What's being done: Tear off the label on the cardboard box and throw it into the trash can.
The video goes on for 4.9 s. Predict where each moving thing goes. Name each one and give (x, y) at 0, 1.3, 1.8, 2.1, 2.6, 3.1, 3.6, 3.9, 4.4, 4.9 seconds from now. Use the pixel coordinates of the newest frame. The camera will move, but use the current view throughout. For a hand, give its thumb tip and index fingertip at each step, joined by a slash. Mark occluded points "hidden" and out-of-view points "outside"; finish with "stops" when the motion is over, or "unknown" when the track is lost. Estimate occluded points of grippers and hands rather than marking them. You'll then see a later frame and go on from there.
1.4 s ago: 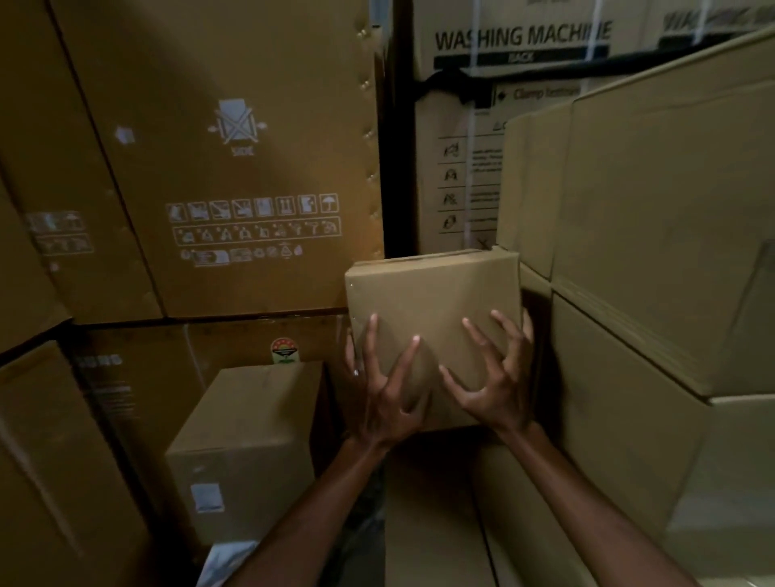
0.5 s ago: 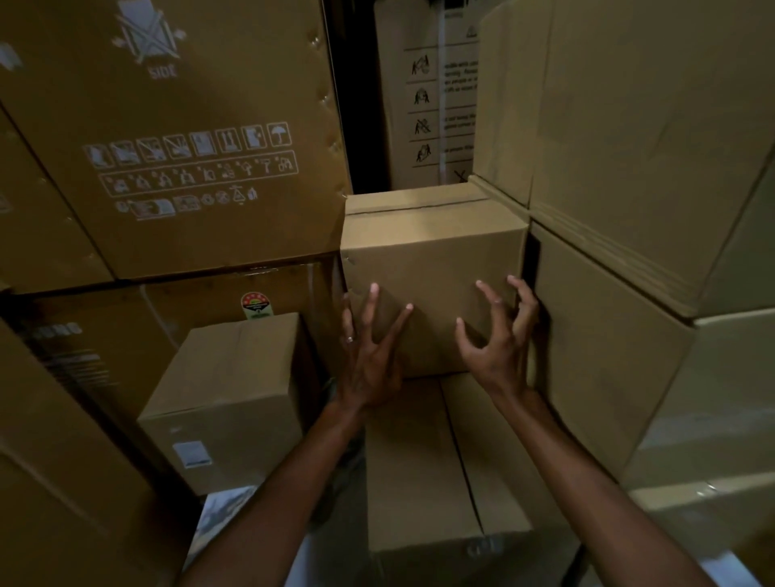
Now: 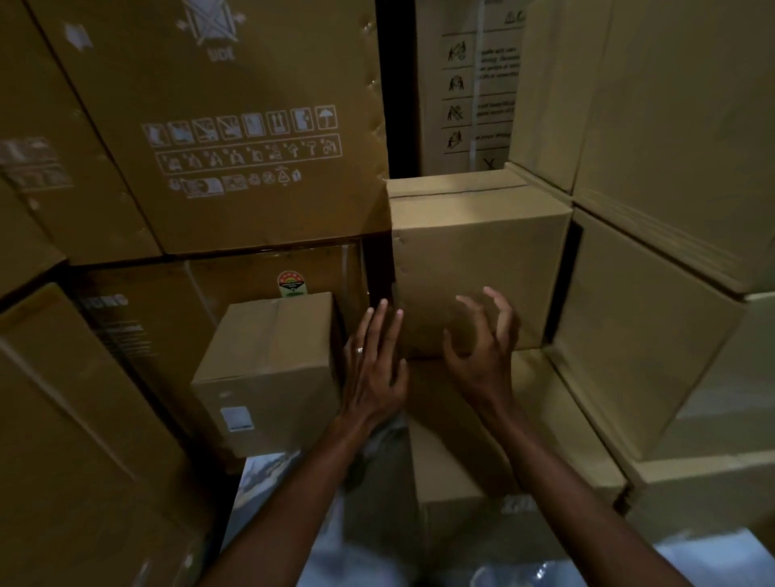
taped cardboard box: (271, 373) (263, 371) (256, 389) (260, 425) (249, 485) (257, 494) (273, 495) (251, 503) (265, 504) (253, 515)
left hand: (404, 362)/(396, 310) (252, 436)/(227, 375) (270, 522)/(223, 465) (251, 579)/(227, 513) (193, 532)/(186, 477) (237, 586)/(222, 531) (205, 500)/(220, 460) (196, 525)/(204, 498) (218, 507)/(159, 484) (196, 515)/(166, 510)
right hand: (449, 334)/(461, 300) (279, 424)/(275, 366) (272, 501)/(274, 433) (269, 544)/(279, 474) (207, 513)/(226, 482) (249, 471)/(261, 479) (208, 580)/(249, 490) (264, 567)/(265, 478) (285, 479)/(292, 453) (261, 502)/(314, 441)

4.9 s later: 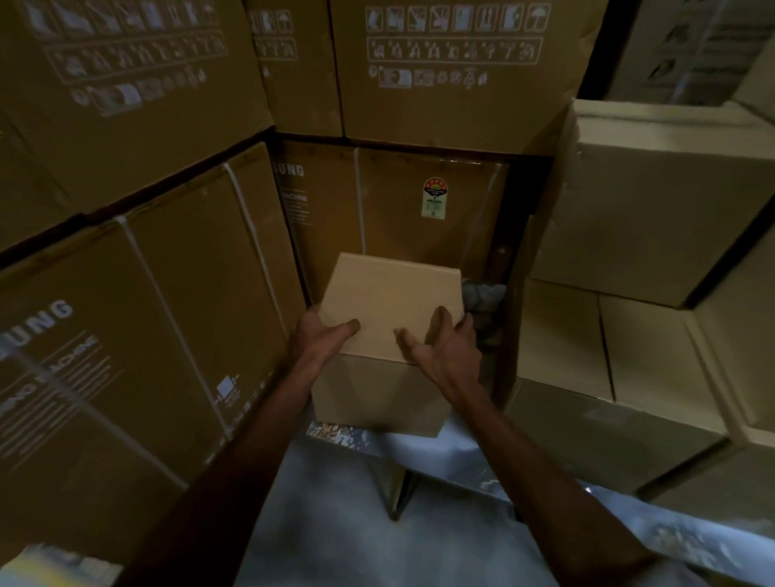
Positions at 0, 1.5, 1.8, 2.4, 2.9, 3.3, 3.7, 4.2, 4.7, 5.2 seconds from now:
taped cardboard box: (387, 341) (389, 338) (385, 337) (417, 323) (410, 332) (408, 332) (413, 350) (415, 362) (417, 358) (417, 354)
white barcode label with clear tape: hidden hidden hidden hidden (392, 318) (392, 319) (372, 321) (371, 328) stops
left hand: (357, 321)/(334, 314) (352, 292)/(347, 283) (344, 314)/(316, 302) (408, 307)/(381, 271) (450, 350)/(450, 324) (399, 335)/(388, 311) (369, 330)/(371, 304) (378, 323)/(359, 291) (342, 303)/(336, 275) (340, 306)/(351, 283)
right hand: (400, 331)/(441, 310) (403, 309)/(429, 286) (382, 330)/(400, 311) (432, 327)/(449, 309) (480, 338)/(473, 334) (435, 320)/(437, 317) (401, 342)/(415, 357) (398, 332)/(403, 334) (363, 297)/(366, 294) (365, 292)/(365, 297)

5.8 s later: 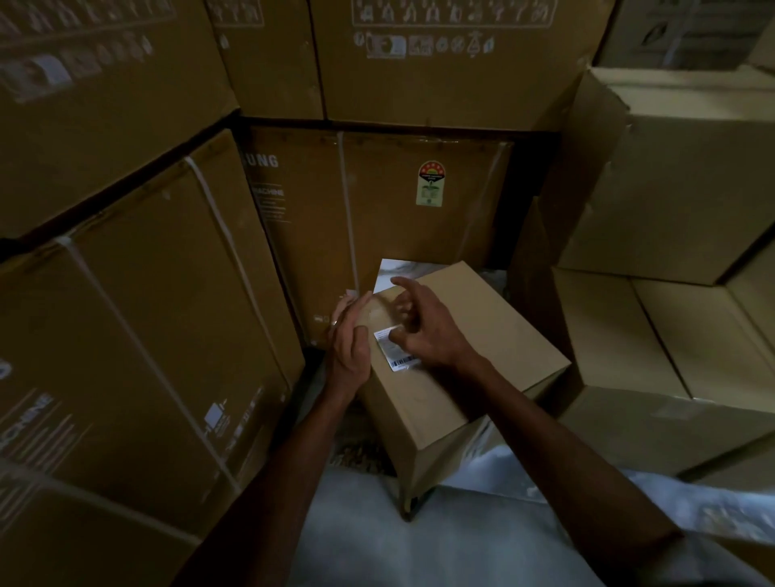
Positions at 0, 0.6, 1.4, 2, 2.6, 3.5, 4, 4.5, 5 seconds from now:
taped cardboard box: (455, 369) (453, 373) (455, 378) (456, 383) (453, 393) (444, 394) stops
white barcode label with clear tape: (396, 349) (393, 353) (400, 349) (410, 349) (459, 316) (735, 420) outside outside outside
left hand: (358, 323)/(369, 298) (358, 327)/(367, 300) (355, 328)/(364, 304) (358, 334)/(369, 315) (363, 345)/(377, 326) (594, 413)/(611, 389) outside outside outside
right hand: (392, 331)/(394, 285) (385, 334)/(389, 322) (395, 370)/(404, 277) (412, 367)/(400, 352) (459, 335)/(443, 317) (720, 429)/(711, 431) outside outside outside

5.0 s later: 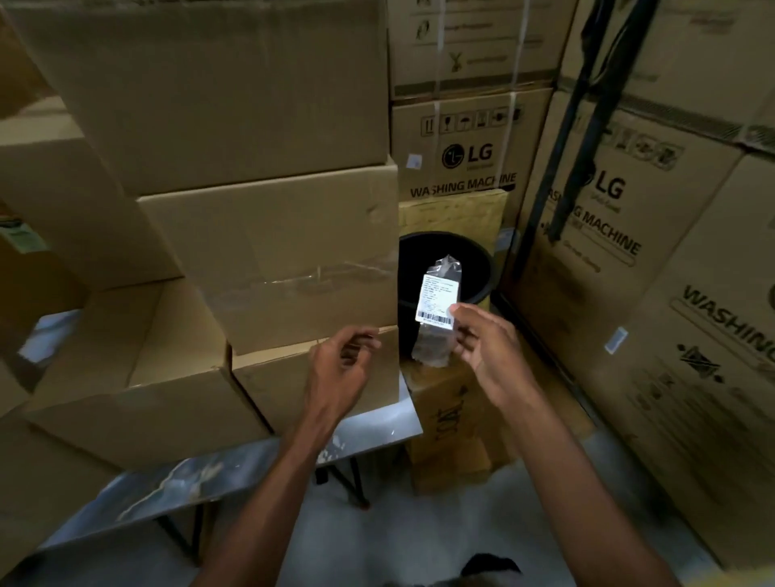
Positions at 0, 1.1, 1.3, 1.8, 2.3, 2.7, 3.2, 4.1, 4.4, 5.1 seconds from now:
taped cardboard box: (36, 472) (36, 472) (36, 472) (36, 472) (36, 472) (36, 472) outside outside outside outside
white barcode label with clear tape: (437, 301) (475, 283) (482, 280) hidden hidden hidden hidden hidden hidden hidden
left hand: (368, 348)/(377, 333) (385, 347)/(397, 326) (367, 366)/(370, 347) (202, 476)/(206, 446) outside outside outside outside outside outside
right hand: (450, 311)/(447, 303) (436, 284)/(424, 286) (411, 300)/(399, 305) (239, 424)/(221, 436) outside outside outside outside outside outside

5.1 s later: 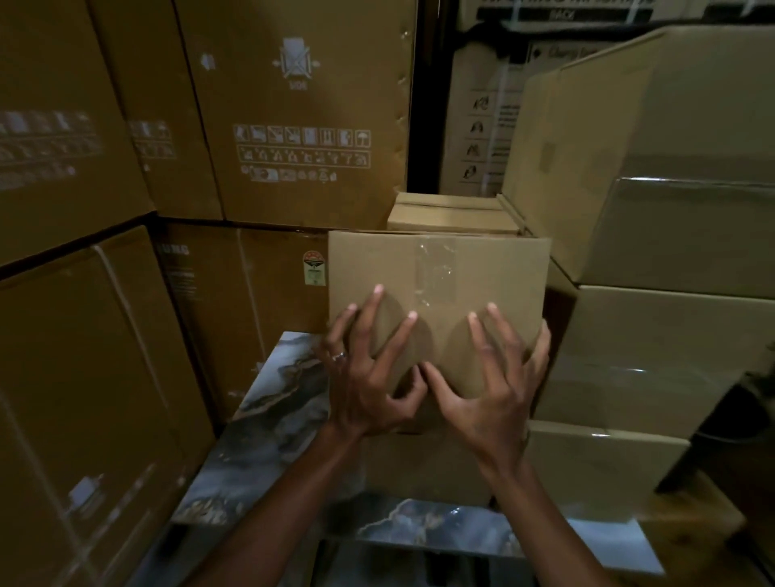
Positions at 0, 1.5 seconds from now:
taped cardboard box: (436, 329) (462, 328)
left hand: (417, 364)/(407, 310) (410, 396)/(374, 334)
right hand: (430, 358)/(476, 316) (490, 408)/(528, 370)

